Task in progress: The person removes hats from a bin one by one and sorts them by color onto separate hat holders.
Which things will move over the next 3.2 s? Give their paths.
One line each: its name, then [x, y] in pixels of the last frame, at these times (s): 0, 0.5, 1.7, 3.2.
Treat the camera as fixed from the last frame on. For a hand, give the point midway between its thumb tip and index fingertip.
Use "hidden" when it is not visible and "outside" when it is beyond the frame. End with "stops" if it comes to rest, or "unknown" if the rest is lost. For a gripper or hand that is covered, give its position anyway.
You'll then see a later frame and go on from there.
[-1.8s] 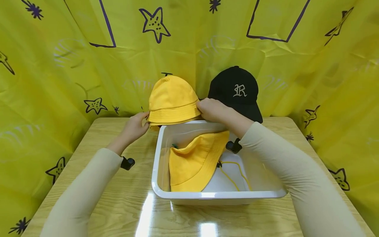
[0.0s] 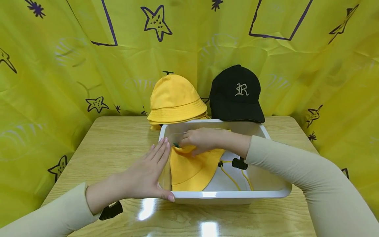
yellow bucket hat with green sprout: [195, 165] [200, 166] [208, 148] [207, 117]
left hand: [176, 170] [175, 169] [174, 169] [187, 125]
right hand: [189, 153] [200, 150] [220, 128] [239, 85]

